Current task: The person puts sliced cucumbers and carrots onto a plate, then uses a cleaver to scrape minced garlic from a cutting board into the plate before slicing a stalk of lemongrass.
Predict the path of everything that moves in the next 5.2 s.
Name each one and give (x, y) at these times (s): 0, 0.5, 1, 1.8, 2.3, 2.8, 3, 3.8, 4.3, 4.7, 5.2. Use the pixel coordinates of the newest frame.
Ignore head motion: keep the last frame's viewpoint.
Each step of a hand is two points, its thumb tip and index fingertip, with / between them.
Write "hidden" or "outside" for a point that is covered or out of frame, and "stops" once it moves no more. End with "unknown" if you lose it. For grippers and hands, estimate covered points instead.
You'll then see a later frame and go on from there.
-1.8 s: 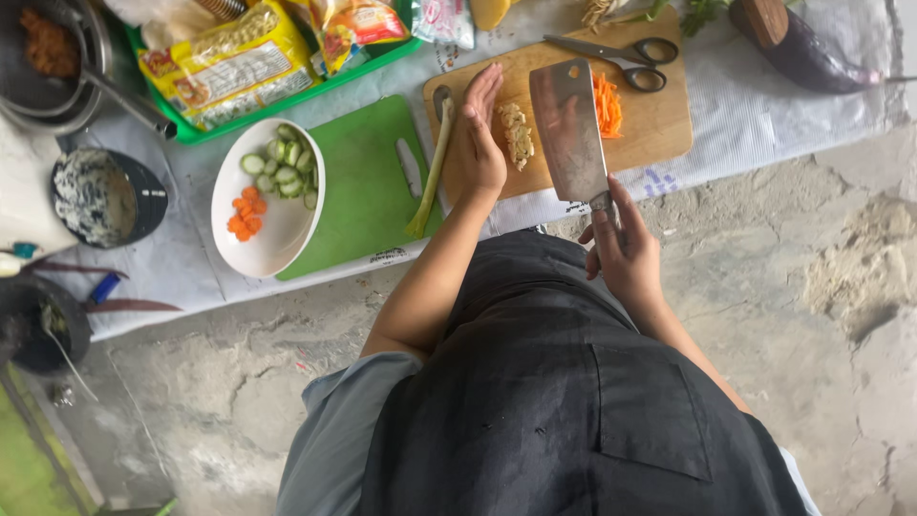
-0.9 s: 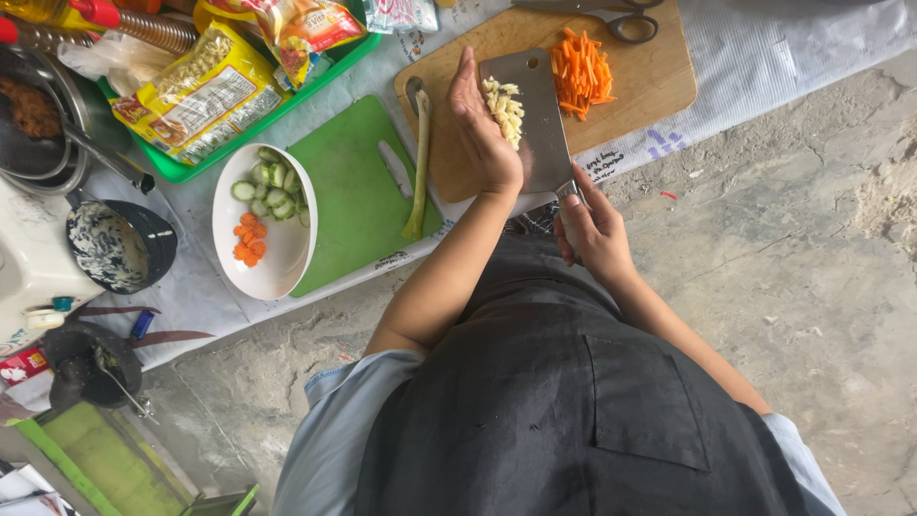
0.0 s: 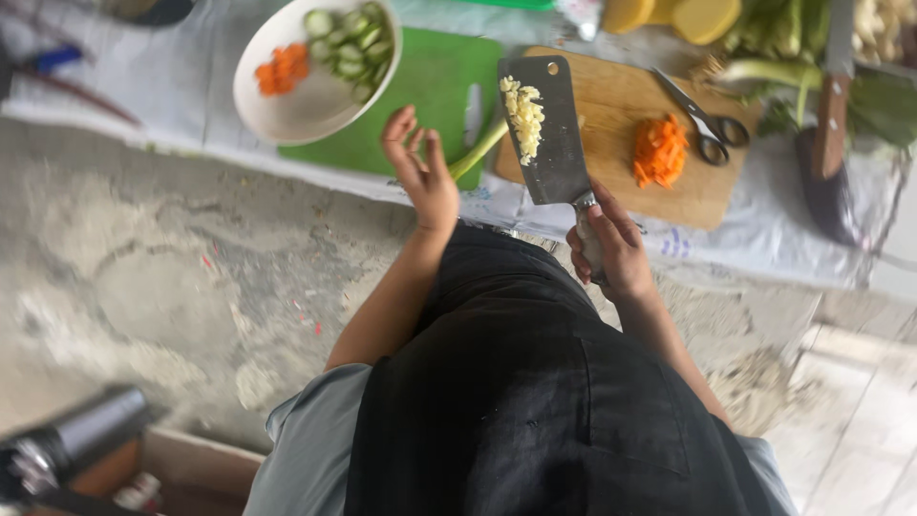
steel cleaver: (552, 140) (361, 134) (278, 120) (217, 139) (221, 130) (227, 122) (228, 120) (226, 117) (240, 116) (256, 97) (429, 78)
minced garlic pile: (523, 118) (334, 130) (260, 130) (211, 151) (207, 136) (220, 134) stops
white oval plate of sliced vegetables: (317, 69) (307, 79) (320, 93) (294, 98) stops
left hand: (432, 131)/(407, 108) (257, 155)/(218, 144) (213, 138)/(186, 116) (248, 164)/(202, 150) (271, 149)/(246, 139) (264, 151)/(253, 148) (240, 148)/(230, 142) (279, 154)/(265, 144) (229, 128)/(222, 123) (242, 143)/(226, 107) (173, 109)/(159, 92)
right hand: (594, 209)/(584, 177) (438, 163)/(425, 132) (347, 130)/(336, 104) (302, 172)/(273, 133) (304, 163)/(280, 124) (309, 156)/(294, 118) (311, 155)/(296, 116) (310, 154)/(296, 114) (324, 154)/(311, 113) (342, 146)/(337, 105) (493, 165)/(491, 118)

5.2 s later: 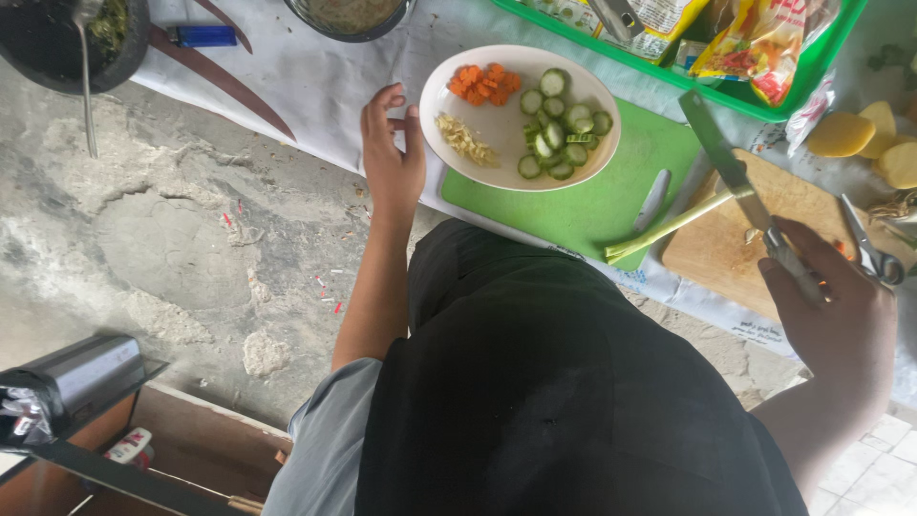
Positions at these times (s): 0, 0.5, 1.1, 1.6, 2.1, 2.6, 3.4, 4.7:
steel cleaver: (728, 165) (683, 184) (739, 169) stops
minced garlic pile: (464, 140) (462, 154) (546, 174) (776, 234) outside outside (519, 269) (231, 162)
white oval plate of sliced vegetables: (520, 118) (516, 134) (593, 161) (818, 221) outside outside (523, 213) (204, 109)
black bowl of glass noodles: hidden hidden hidden hidden outside outside (746, 145) (336, 138)
left hand: (411, 108)/(400, 85) (421, 127)/(426, 111) (498, 141)/(502, 120) (724, 194)/(700, 162) (844, 179)/(810, 145) (836, 173)/(814, 138) (461, 253)/(438, 237) (245, 184)/(240, 188)
right hand: (764, 266)/(785, 225) (682, 260)/(708, 227) (670, 215)/(679, 184) (890, 278)/(892, 248) outside outside (809, 173)/(784, 168) (392, 169)/(406, 136)

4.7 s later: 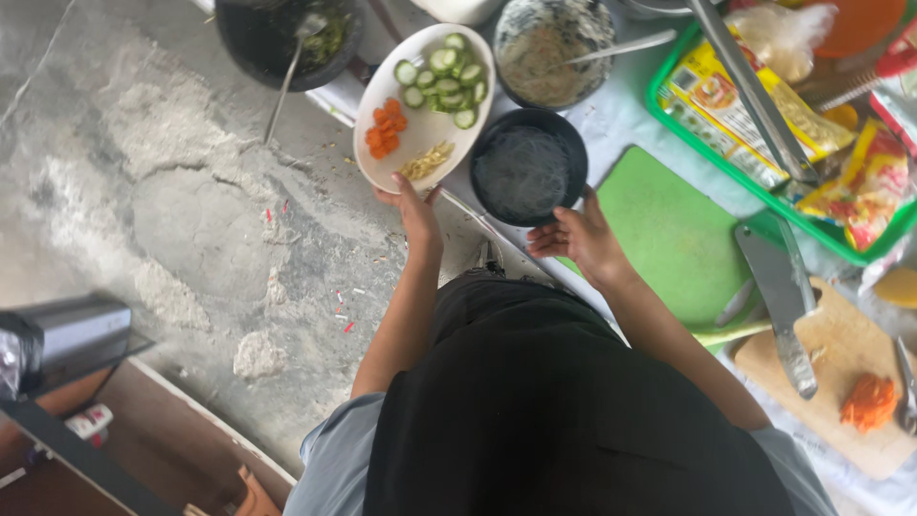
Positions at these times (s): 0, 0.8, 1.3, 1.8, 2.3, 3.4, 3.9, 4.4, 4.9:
steel cleaver: (778, 282) (778, 282) (865, 389) (870, 406) (801, 371) (801, 371) (801, 371) (792, 356) (778, 328)
lemongrass stalk: (738, 331) (781, 370) (787, 352) (812, 380) (862, 447) (855, 466) (797, 389) (664, 285) (655, 270)
left hand: (394, 179)/(375, 178) (676, 347)/(686, 349) (769, 367)/(785, 344) (796, 402)/(806, 385) (844, 466)/(857, 451) (838, 474)/(833, 462) (823, 395)/(827, 359) (732, 303)/(731, 294) (699, 301)/(708, 293)
right hand: (561, 208)/(571, 180) (803, 372)/(842, 361) (831, 443)/(846, 428) (845, 460)/(862, 446) outside outside/(870, 468) (829, 439)/(821, 425) (771, 412)/(801, 406) (756, 380)/(761, 378)

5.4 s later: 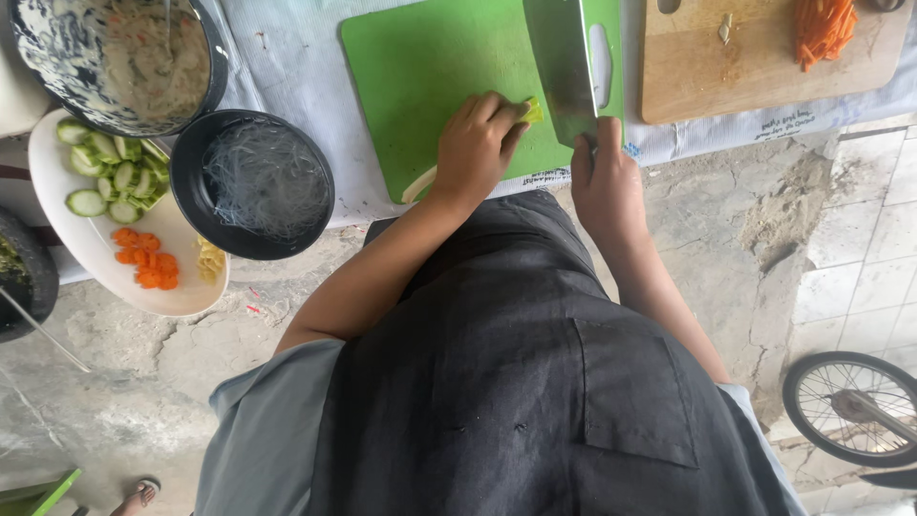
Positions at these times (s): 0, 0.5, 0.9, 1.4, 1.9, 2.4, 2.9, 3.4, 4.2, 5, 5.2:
steel cleaver: (565, 72) (544, 69) (540, 65) (562, 61) (537, 65) (535, 63) (560, 59) (538, 72) (544, 49) (521, 62) (529, 64)
right hand: (580, 142)/(594, 129) (559, 133)/(574, 124) (551, 127)/(566, 118) (563, 127)/(583, 121) (551, 133)/(564, 122) (548, 142)/(565, 126) (564, 125)/(573, 112) (553, 139)/(566, 130) (557, 118)/(571, 109) (541, 137)/(558, 128) (545, 135)/(562, 123)

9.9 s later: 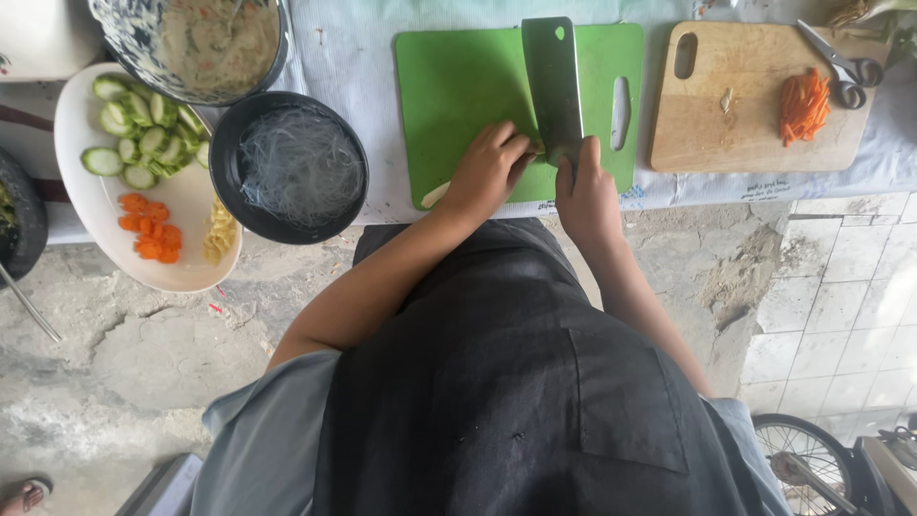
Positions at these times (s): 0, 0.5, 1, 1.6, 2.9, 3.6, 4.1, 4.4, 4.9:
steel cleaver: (553, 95) (545, 96) (540, 87) (555, 87) (558, 89) (536, 92) (563, 89) (546, 95) (533, 93)

